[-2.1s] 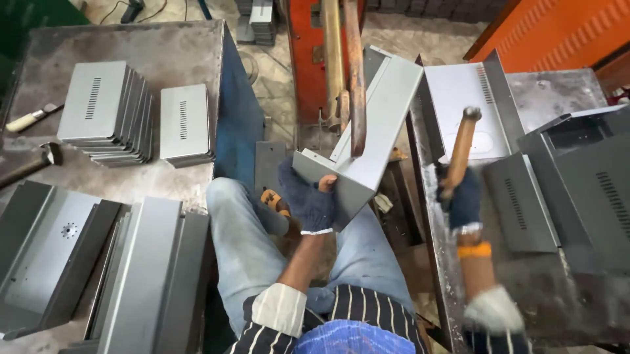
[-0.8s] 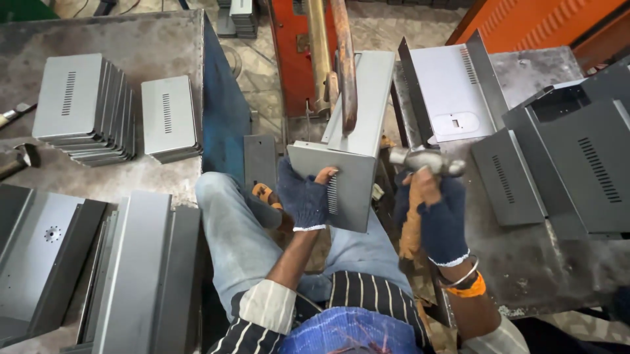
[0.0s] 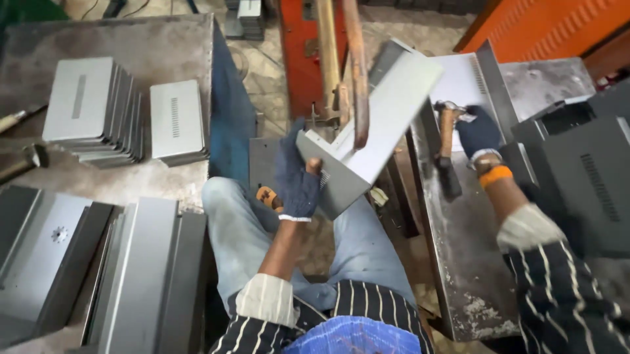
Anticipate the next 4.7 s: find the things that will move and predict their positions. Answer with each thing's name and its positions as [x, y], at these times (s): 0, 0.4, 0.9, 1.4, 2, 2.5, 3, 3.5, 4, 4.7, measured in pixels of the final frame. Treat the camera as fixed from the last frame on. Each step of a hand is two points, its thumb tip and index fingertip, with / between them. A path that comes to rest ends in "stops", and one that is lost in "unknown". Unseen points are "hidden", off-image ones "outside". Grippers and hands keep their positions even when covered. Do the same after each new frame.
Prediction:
gray sheet-metal enclosure with vented end: [369, 133] [389, 162] [431, 118] [438, 123] [443, 128] [431, 109] [431, 122] [363, 201] [275, 143] [270, 111]
left hand: [321, 155]/[298, 127] [324, 139]/[318, 108] [352, 162]/[335, 111] [348, 160]/[332, 111] [350, 161]/[333, 115] [343, 131]/[332, 98] [291, 134]/[334, 122] [270, 165]/[292, 161] [340, 129]/[320, 139] [323, 96]/[310, 102]
right hand: [461, 116]/[464, 113] [372, 123]/[380, 130] [378, 105]/[396, 120] [380, 112]/[399, 121] [380, 120]/[396, 131] [375, 105]/[390, 105] [375, 121]/[394, 132] [396, 159]/[410, 187] [389, 174]/[392, 131] [357, 160]/[371, 114]

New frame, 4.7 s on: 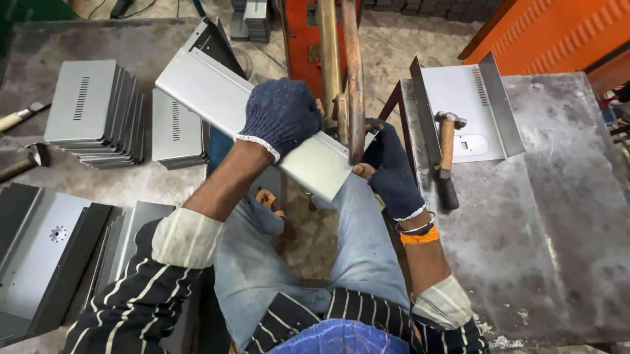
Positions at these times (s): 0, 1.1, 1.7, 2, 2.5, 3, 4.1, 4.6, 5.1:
gray sheet-metal enclosure with vented end: [264, 120] [256, 110] [266, 120] [269, 119] [268, 130] [325, 253] [592, 201] [551, 244] [551, 244]
long gray bent sheet-metal channel: [136, 231] [136, 231] [136, 231] [136, 231] [136, 231] [136, 231] [136, 231] [136, 231] [96, 272]
left hand: [317, 107]/[304, 111] [314, 108]/[306, 109] [325, 102]/[315, 98] [326, 99]/[318, 98] [319, 103]/[309, 104] [376, 205]/[348, 216] [465, 272]/[456, 264] [191, 241]/[145, 221] [159, 263]/[113, 221]
right hand: [349, 171]/[365, 125] [356, 168]/[363, 123] [380, 129]/[368, 119] [380, 126]/[371, 115] [368, 138]/[364, 122] [434, 189]/[415, 193] [508, 181]/[525, 183] [279, 248]/[280, 231] [179, 271]/[134, 239]

